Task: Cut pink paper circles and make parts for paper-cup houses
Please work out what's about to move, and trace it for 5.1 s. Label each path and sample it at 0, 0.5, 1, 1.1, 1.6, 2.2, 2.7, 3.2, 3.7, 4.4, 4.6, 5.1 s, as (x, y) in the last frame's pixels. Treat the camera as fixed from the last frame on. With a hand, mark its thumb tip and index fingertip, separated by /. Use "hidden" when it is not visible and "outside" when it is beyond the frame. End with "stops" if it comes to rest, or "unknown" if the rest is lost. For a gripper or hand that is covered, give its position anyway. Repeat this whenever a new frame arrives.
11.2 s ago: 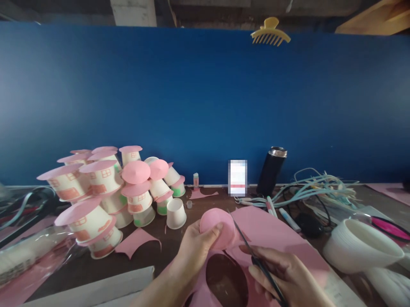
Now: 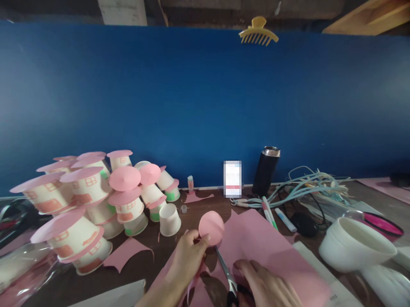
pink paper circle: (211, 228) (222, 237) (219, 243) (219, 244) (226, 249) (223, 262) (225, 269) (229, 265) (230, 262) (227, 260) stops
black-handled scissors: hidden hidden (246, 268) (250, 257) stops
white and blue glue stick: (285, 220) (285, 220) (285, 220) (285, 220) (285, 220) (285, 220) (285, 220) (285, 220) (285, 220) (285, 220) (281, 221) (272, 223)
left hand: (210, 233)/(204, 247) (217, 242)/(215, 252) (218, 248)/(215, 256) (218, 249)/(216, 256) (226, 253)/(219, 261) (213, 250)/(204, 264) (214, 272)/(222, 270) (226, 271)/(225, 275) (222, 262)/(224, 271) (222, 259)/(226, 269) (224, 258)/(228, 266) (221, 259)/(222, 269)

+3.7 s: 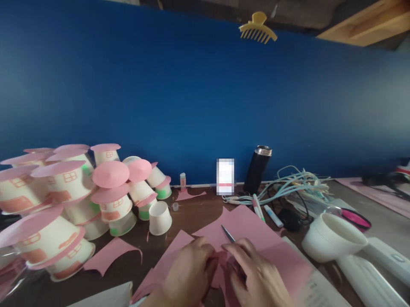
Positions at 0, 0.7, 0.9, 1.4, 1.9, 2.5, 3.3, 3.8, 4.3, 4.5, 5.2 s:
pink paper circle: (222, 258) (219, 256) (218, 259) (218, 258) (218, 256) (216, 258) (214, 260) stops
white and blue glue stick: (274, 217) (274, 217) (270, 217) (262, 219) (254, 222) (232, 242) (225, 259) (223, 267) (224, 274) (221, 270) (229, 257)
left hand: (213, 259)/(215, 267) (214, 256)/(217, 265) (216, 254)/(219, 262) (212, 255)/(213, 265) (215, 255)/(215, 261) (210, 257)/(206, 266) stops
right hand: (239, 264)/(224, 250) (244, 251)/(235, 253) (262, 211)/(263, 215) (264, 211)/(267, 208) (255, 221)/(253, 215) (237, 244)/(232, 235) (223, 261)/(222, 260) (224, 268)/(219, 269) (225, 275)/(220, 280) (224, 273)/(219, 278) (227, 258)/(229, 260)

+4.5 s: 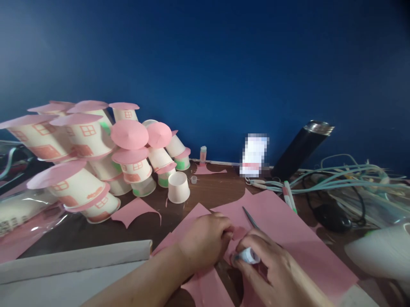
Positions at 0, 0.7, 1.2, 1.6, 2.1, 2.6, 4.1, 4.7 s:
white and blue glue stick: (246, 256) (260, 247) (259, 245) (248, 242) (243, 238) (258, 239) (247, 257) (244, 265)
right hand: (246, 258)/(240, 261) (254, 246)/(256, 248) (254, 243)/(253, 242) (246, 241)/(243, 232) (246, 238)/(237, 212) (260, 241)/(258, 214) (247, 256)/(239, 243) (246, 261)/(243, 255)

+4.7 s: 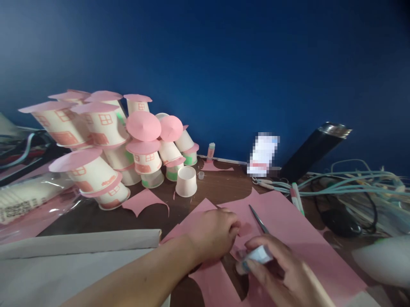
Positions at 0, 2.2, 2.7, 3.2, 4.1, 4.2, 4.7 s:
white and blue glue stick: (255, 259) hidden hidden hidden (251, 259) (261, 257) (266, 247)

